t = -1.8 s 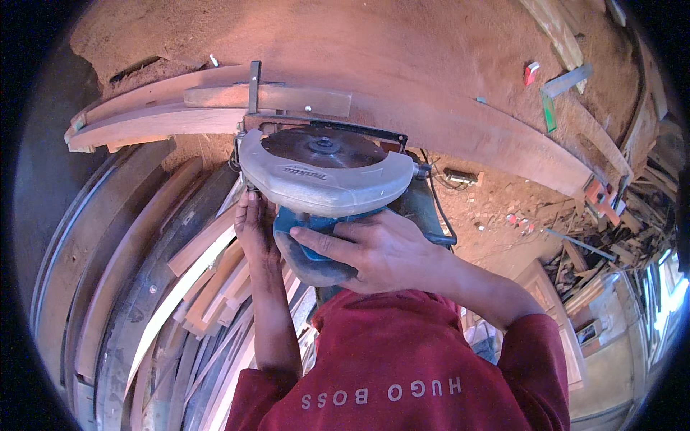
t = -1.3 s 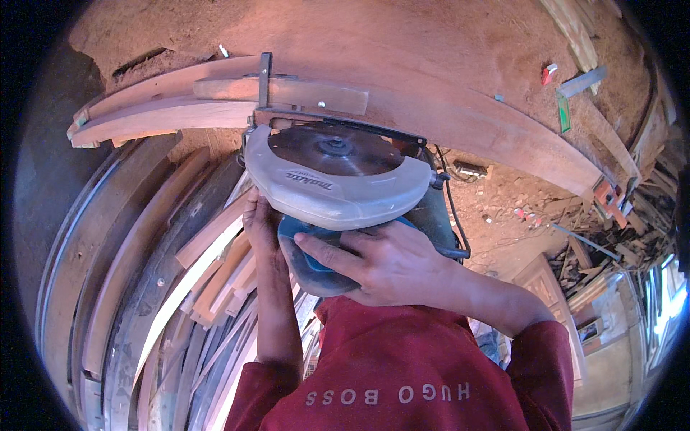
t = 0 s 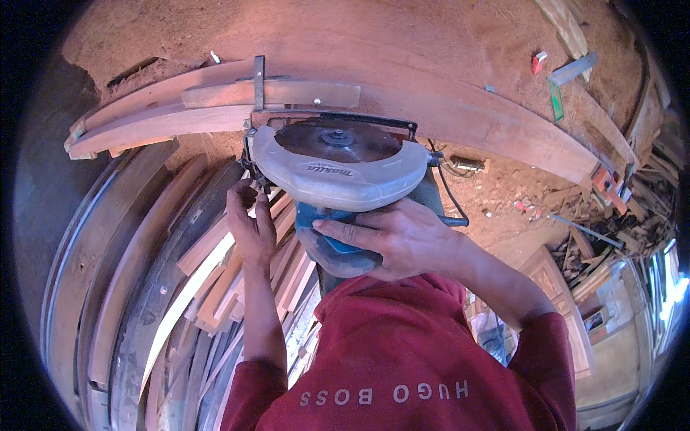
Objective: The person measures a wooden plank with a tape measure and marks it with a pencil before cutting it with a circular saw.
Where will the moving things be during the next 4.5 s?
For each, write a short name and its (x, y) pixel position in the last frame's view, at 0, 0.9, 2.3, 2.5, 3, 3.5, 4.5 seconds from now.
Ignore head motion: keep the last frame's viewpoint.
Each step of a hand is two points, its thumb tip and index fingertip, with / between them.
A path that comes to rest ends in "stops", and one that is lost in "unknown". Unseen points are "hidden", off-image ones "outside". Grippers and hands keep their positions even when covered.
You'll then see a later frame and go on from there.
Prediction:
left hand: (262, 190)/(254, 184) (268, 177)/(255, 189) (262, 190)/(268, 186) (261, 190)/(266, 188) (261, 189)/(266, 185) (260, 189)/(265, 187) (272, 192)/(252, 181)

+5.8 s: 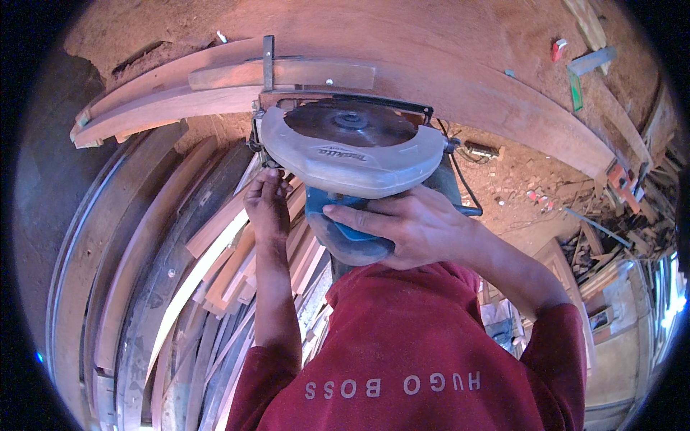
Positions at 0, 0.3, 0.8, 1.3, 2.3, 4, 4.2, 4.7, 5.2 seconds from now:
blue and silver Makita circular saw: (351, 168) (351, 169) (352, 168) (350, 167) (353, 167) (355, 161) (400, 168) (406, 265) (321, 197)
left hand: (272, 172)/(274, 169) (271, 172)/(272, 169) (272, 172)/(274, 169) (271, 170)/(275, 169) (273, 160)/(270, 173) (282, 171)/(271, 157) (306, 164)/(339, 176) (287, 203)/(327, 191) (235, 163)/(276, 144)
right hand: (371, 247)/(327, 209) (369, 250)/(325, 210) (371, 250)/(326, 210) (370, 248)/(326, 209) (373, 251)/(330, 210) (375, 244)/(329, 203) (427, 270)/(371, 235) (414, 361)/(378, 346) (384, 350)/(328, 350)

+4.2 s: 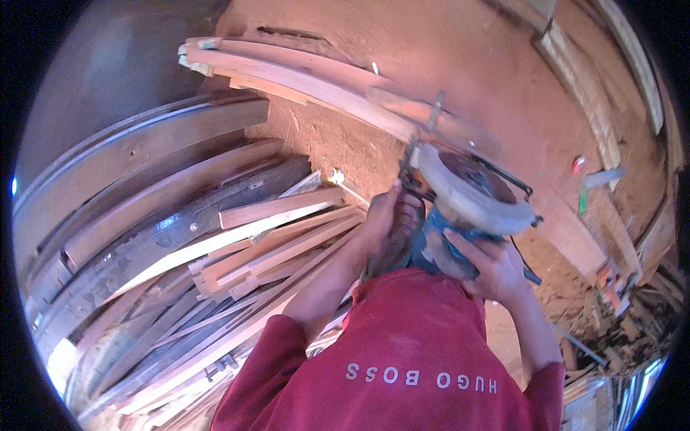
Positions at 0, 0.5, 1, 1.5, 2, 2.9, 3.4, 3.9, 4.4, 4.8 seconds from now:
blue and silver Makita circular saw: (466, 205) (474, 241) (447, 185) (472, 190) (534, 219) (453, 164) (450, 161) stops
left hand: (398, 184)/(414, 203) (401, 192)/(428, 196) (372, 153)/(402, 157) (382, 154)/(394, 163) (384, 107)/(374, 111) (397, 114)/(393, 116) (395, 116)/(379, 104) (394, 116)/(383, 105) (393, 116)/(382, 106) (393, 116)/(388, 110)
right hand: (464, 276)/(446, 231) (458, 321)/(437, 303) (444, 302)/(413, 284) (467, 294)/(458, 269) (508, 286)/(514, 256) (462, 216)/(468, 186) (460, 211)/(460, 183) (462, 211)/(460, 184) (461, 210)/(460, 186) (460, 212)/(456, 181)

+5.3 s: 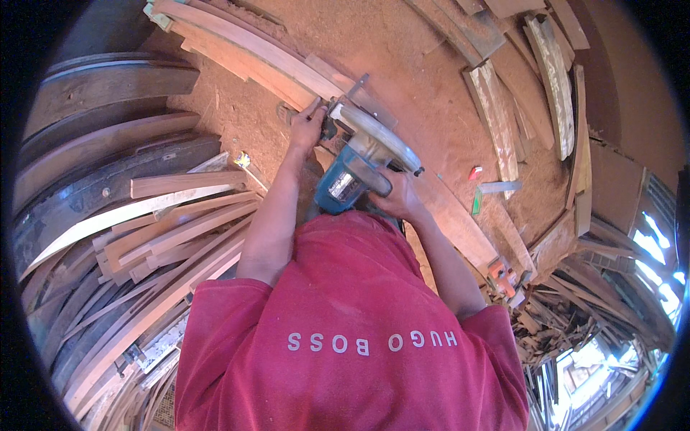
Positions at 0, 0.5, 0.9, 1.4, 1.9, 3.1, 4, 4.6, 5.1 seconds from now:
blue and silver Makita circular saw: (364, 153) (358, 149) (353, 146) (345, 141) (338, 136) (316, 123) (298, 113) (287, 105) (277, 101)
left hand: (324, 107)/(319, 100) (319, 103)/(315, 97) (313, 100)/(309, 94) (305, 97)/(303, 91) (298, 93)/(297, 89) (274, 85)/(272, 80) (261, 76)/(259, 72) (250, 70)/(249, 66) (243, 67)/(242, 63)
right hand: (370, 196)/(372, 172) (363, 193)/(364, 168) (357, 188)/(357, 164) (347, 185)/(347, 159) (338, 179)/(340, 158) (310, 168)/(313, 143) (288, 157)/(293, 132) (276, 144)/(279, 125) (267, 140)/(270, 119)

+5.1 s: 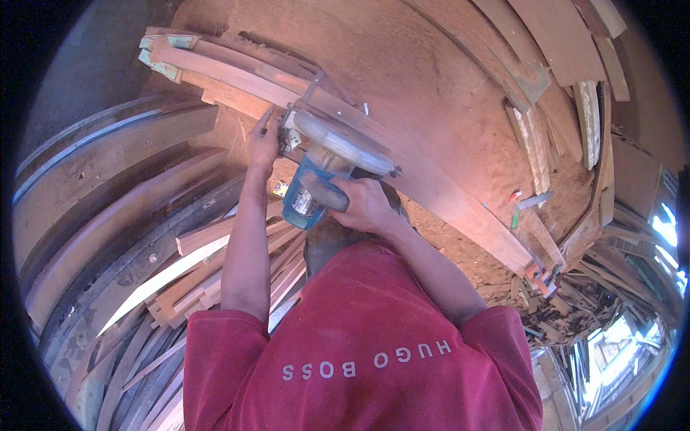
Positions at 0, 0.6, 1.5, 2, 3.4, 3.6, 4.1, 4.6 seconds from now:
blue and silver Makita circular saw: (330, 159) (317, 153) (299, 145) (284, 139) (256, 126) (251, 124) (240, 119) (227, 115)
left hand: (280, 119)/(275, 111) (266, 113)/(262, 105) (247, 108)/(246, 100) (238, 105)/(236, 97) (216, 96)/(214, 88) (213, 93)/(211, 87) (204, 90)/(203, 84) (195, 88)/(194, 80)
right hand: (332, 209)/(330, 185) (318, 202)/(317, 181) (296, 198)/(294, 172) (280, 189)/(280, 167) (252, 183)/(248, 157) (248, 183)/(244, 153) (234, 178)/(233, 147) (221, 175)/(220, 144)

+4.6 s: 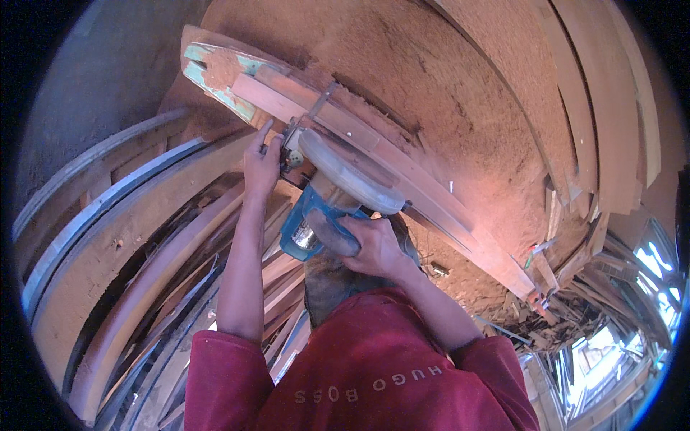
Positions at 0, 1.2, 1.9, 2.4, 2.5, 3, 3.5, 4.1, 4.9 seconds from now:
blue and silver Makita circular saw: (337, 185) (303, 168) (284, 161) (270, 152) (267, 150) (253, 147) (239, 142) (163, 102) (515, 299)
left hand: (280, 134)/(271, 120) (246, 116)/(241, 102) (228, 110)/(229, 99) (219, 105)/(221, 97) (215, 104)/(217, 95) (203, 99)/(207, 90) (188, 94)/(198, 88) (109, 82)/(109, 79) (338, 229)/(338, 220)
right hand: (341, 257)/(337, 223) (305, 237)/(299, 206) (278, 223)/(274, 193) (261, 216)/(261, 190) (258, 216)/(259, 191) (243, 208)/(246, 186) (231, 202)/(230, 178) (151, 154)/(153, 136) (489, 334)/(502, 325)

